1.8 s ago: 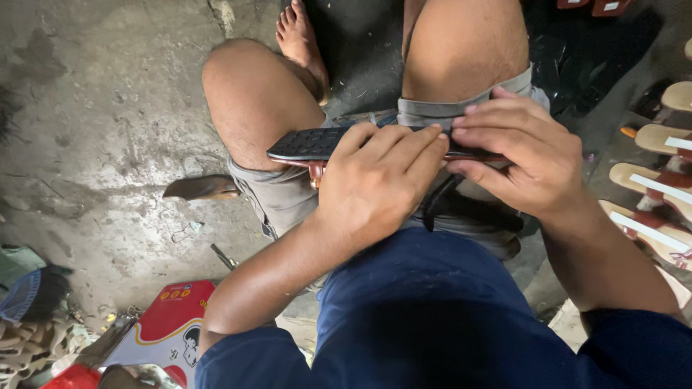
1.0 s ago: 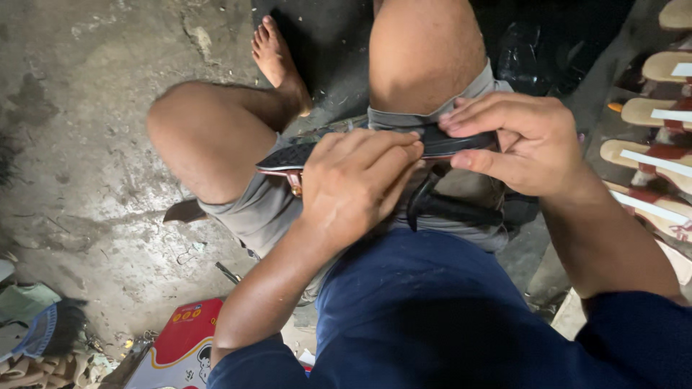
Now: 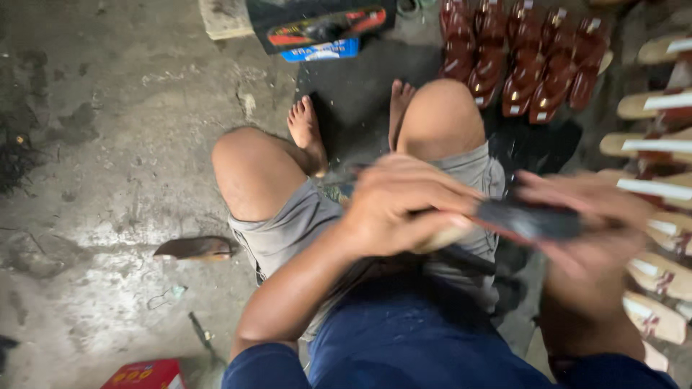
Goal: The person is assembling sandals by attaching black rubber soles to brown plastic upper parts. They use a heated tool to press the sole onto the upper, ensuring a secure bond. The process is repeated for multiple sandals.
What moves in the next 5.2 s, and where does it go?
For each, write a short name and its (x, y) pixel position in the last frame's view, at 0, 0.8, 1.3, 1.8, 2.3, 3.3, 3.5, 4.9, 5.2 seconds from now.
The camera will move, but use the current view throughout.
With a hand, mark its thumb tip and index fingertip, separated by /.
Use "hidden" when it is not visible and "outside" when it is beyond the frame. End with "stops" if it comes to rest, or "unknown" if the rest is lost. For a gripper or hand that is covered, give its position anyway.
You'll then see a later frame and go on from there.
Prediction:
brown sandal with black sole: (470, 211) (401, 231) (402, 217) (389, 236) (387, 213) (377, 206) (369, 220) (392, 224) (394, 223)
left hand: (461, 218)/(463, 204) (377, 259)/(349, 229) (383, 254)/(368, 225) (347, 263)/(347, 230) (372, 214)/(381, 179) (353, 195)/(349, 166) (343, 194)/(349, 171) (401, 275)/(361, 170) (408, 277)/(368, 172)
right hand: (558, 235)/(552, 191) (410, 251)/(403, 213) (395, 248)/(394, 230) (392, 254)/(390, 229) (414, 201)/(414, 179) (391, 225)/(396, 212) (390, 239)/(395, 224) (433, 282)/(425, 271) (432, 280)/(423, 270)

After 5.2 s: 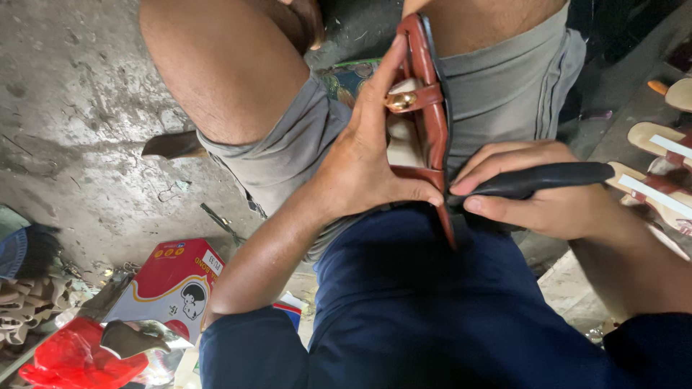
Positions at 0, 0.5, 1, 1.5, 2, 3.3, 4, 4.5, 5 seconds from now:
brown sandal with black sole: (428, 132) (430, 132) (429, 134) (441, 127) (451, 145) (441, 135) (457, 155) (448, 167) (449, 173)
black-handled hammer: (524, 182) (527, 178) (529, 187) (545, 183) (590, 164) (554, 175) (645, 165) (631, 179) (668, 181)
left hand: (443, 205)/(388, 43) (437, 183)/(378, 18) (432, 206)/(383, 37) (441, 195)/(388, 11) (468, 158)/(456, 14) (454, 175)/(427, 4) (471, 166)/(480, 22) (464, 167)/(478, 91) (484, 185)/(497, 115)
right hand: (475, 207)/(463, 192) (476, 188)/(473, 169) (476, 201)/(472, 183) (492, 195)/(488, 174) (520, 176)/(521, 148) (491, 171)/(494, 149) (530, 182)/(528, 150) (530, 187)/(535, 160) (543, 195)/(541, 166)

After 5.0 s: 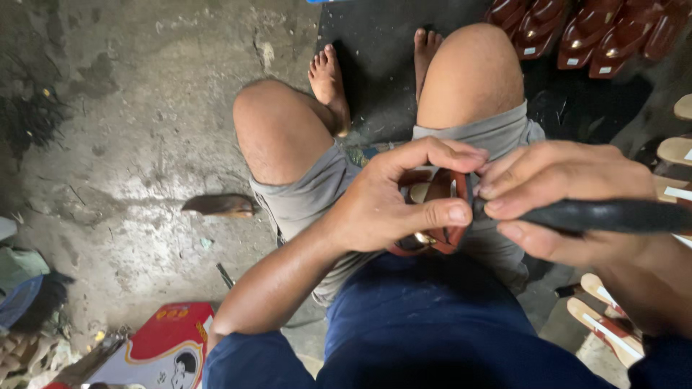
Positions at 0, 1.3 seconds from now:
brown sandal with black sole: (441, 207) (420, 225)
black-handled hammer: (578, 215) (525, 253)
left hand: (464, 214)/(471, 172) (448, 261)/(450, 211)
right hand: (505, 226)/(500, 203) (468, 277)/(463, 238)

